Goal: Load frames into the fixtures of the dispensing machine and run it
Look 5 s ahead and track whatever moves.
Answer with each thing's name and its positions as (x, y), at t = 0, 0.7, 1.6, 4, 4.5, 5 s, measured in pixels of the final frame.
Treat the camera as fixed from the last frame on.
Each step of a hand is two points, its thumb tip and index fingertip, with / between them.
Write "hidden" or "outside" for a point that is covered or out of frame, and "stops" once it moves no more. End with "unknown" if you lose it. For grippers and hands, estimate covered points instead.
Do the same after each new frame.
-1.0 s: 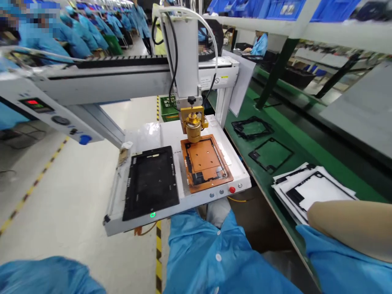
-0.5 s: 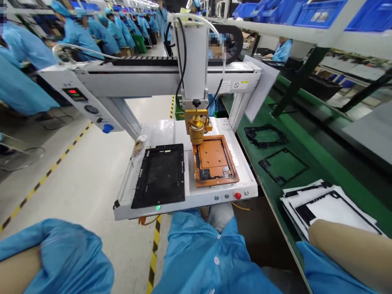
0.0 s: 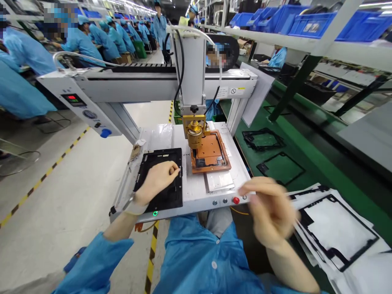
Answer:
left hand: (176, 169)/(173, 171) (171, 179)/(162, 188) unknown
right hand: (255, 194)/(248, 191) (211, 201)/(205, 201) (225, 202)/(220, 216) (226, 203)/(217, 219) (224, 199)/(223, 217) (223, 198)/(223, 217)

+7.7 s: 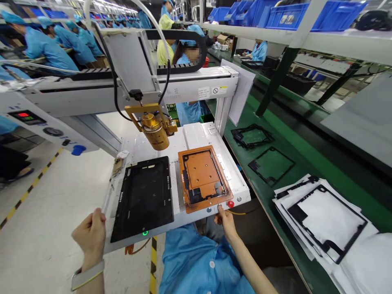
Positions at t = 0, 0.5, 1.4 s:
orange hinged fixture lid: (205, 177) (200, 180) (186, 167)
left hand: (99, 211)/(101, 220) (215, 170)/(215, 170) (195, 174)/(194, 186)
right hand: (220, 204)/(216, 221) (217, 216)/(212, 222) (206, 204)/(206, 200)

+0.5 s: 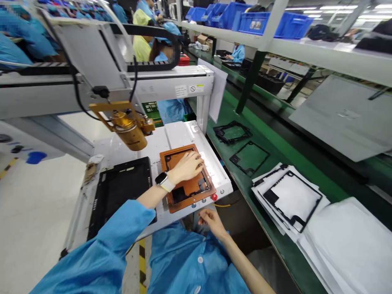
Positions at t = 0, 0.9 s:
orange hinged fixture lid: (187, 176) (187, 159)
left hand: (200, 166)/(201, 166) (177, 169)/(176, 181)
right hand: (203, 209)/(200, 216) (192, 199)/(193, 196)

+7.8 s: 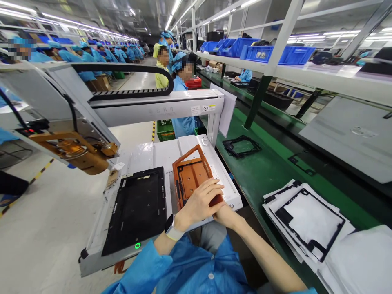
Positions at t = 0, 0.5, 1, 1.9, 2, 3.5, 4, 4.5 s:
orange hinged fixture lid: (197, 178) (195, 186) stops
black hinged fixture lid: (136, 209) (136, 209) (132, 207) (104, 209) (111, 204) hidden hidden (106, 200)
black plastic tablet frame: (136, 209) (136, 209) (136, 209) (161, 217) (160, 222) (363, 203) (270, 166) (270, 166)
black plastic tablet frame: (309, 222) (309, 222) (309, 222) (309, 222) (309, 222) (309, 222) (312, 226) (299, 204)
left hand: (224, 200)/(222, 194) (185, 186)/(186, 176) (140, 177)/(150, 163) (137, 188)/(134, 172) (142, 192)/(137, 173) unknown
right hand: (212, 207)/(202, 193) (240, 203)/(231, 203) (155, 225)/(152, 221) (180, 249)/(174, 245) (182, 251)/(175, 247) (300, 189)/(296, 188) (294, 223)/(293, 221) (283, 216)/(283, 216)

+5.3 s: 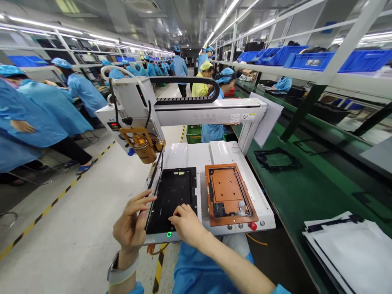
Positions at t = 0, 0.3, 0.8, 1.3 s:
black hinged fixture lid: (153, 192) (162, 187) (174, 199) (174, 199)
left hand: (143, 207)/(149, 210) (159, 210)/(163, 215) (200, 235)/(199, 240) (172, 235)/(165, 252)
right hand: (171, 223)/(168, 222) (166, 240)/(163, 224) (234, 234)/(228, 246) (243, 223)/(238, 239)

